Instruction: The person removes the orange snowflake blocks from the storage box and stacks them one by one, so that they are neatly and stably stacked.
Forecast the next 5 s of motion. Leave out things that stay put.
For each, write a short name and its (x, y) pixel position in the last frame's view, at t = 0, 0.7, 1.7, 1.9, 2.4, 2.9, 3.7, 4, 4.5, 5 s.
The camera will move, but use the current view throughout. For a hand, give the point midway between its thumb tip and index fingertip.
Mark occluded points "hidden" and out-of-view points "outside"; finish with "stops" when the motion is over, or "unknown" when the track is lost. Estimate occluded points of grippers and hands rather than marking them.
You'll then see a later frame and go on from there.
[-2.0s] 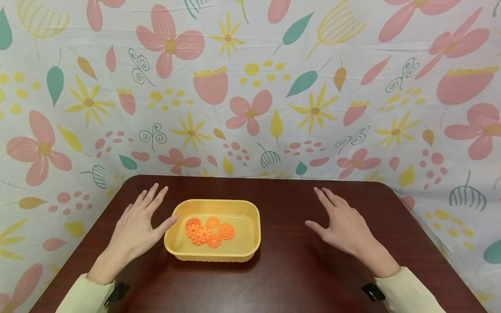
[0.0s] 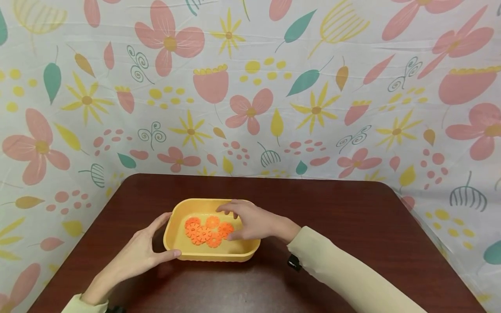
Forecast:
orange snowflake block: (204, 234) (204, 234) (204, 234) (204, 234) (204, 234) (204, 235) (206, 235) (206, 230) (208, 227) (217, 219)
right hand: (229, 225) (213, 233) (210, 234) (211, 234) (212, 236) (212, 237) (213, 236) (214, 231) (215, 230) (224, 220)

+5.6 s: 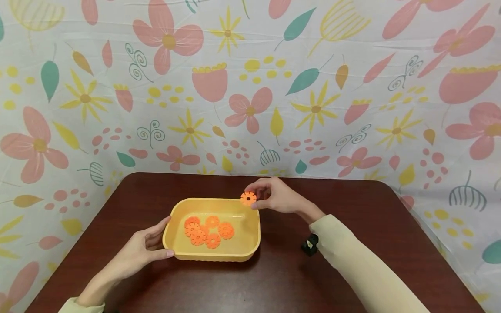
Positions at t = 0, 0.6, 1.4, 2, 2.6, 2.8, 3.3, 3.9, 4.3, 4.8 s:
orange snowflake block: (248, 198) (280, 200) (298, 212) (299, 219) (299, 220) stops
right hand: (256, 201) (287, 202) (306, 214) (307, 220) (307, 222) (308, 222) (308, 222) (308, 223) (308, 219) (295, 215)

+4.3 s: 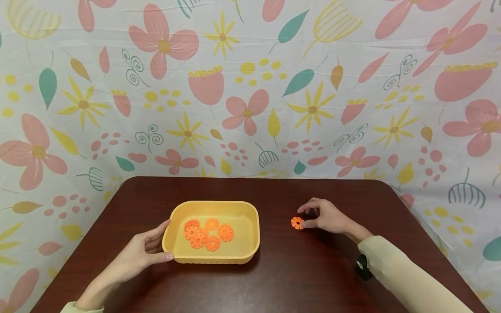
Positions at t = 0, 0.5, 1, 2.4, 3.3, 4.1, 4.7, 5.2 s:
right hand: (308, 219) (294, 216) (269, 217) (226, 238) (223, 243) stops

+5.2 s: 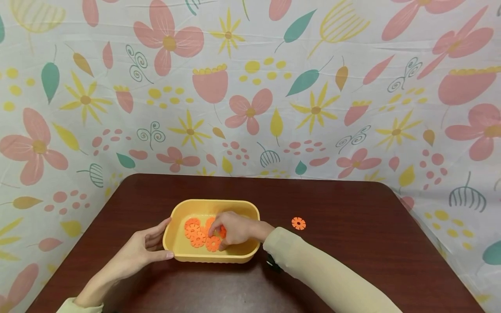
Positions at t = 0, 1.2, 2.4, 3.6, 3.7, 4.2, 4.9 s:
orange snowflake block: (213, 243) (211, 242) (210, 235) stops
right hand: (223, 245) (222, 243) (219, 234) stops

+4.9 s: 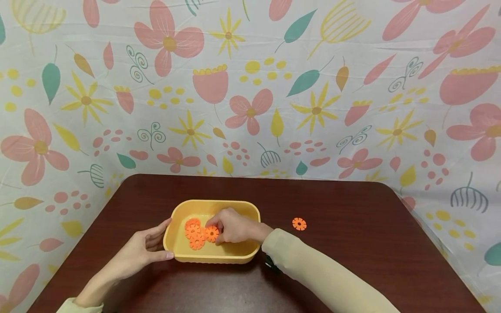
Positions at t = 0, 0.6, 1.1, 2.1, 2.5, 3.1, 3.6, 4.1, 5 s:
orange snowflake block: (211, 234) (217, 224) (248, 211) (301, 220) stops
right hand: (217, 236) (224, 228) (254, 214) (307, 221) stops

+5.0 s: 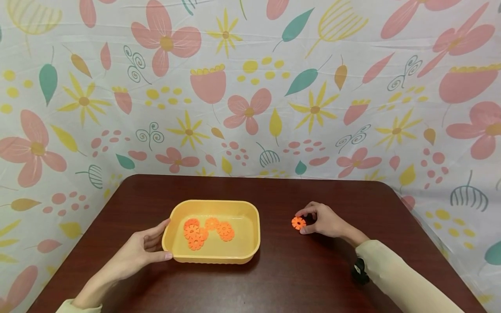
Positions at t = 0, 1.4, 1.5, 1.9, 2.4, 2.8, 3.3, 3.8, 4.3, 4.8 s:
right hand: (306, 224) (297, 215) (293, 215) (278, 213) (252, 219) (237, 224) (233, 228) (230, 230) (231, 229) (224, 235)

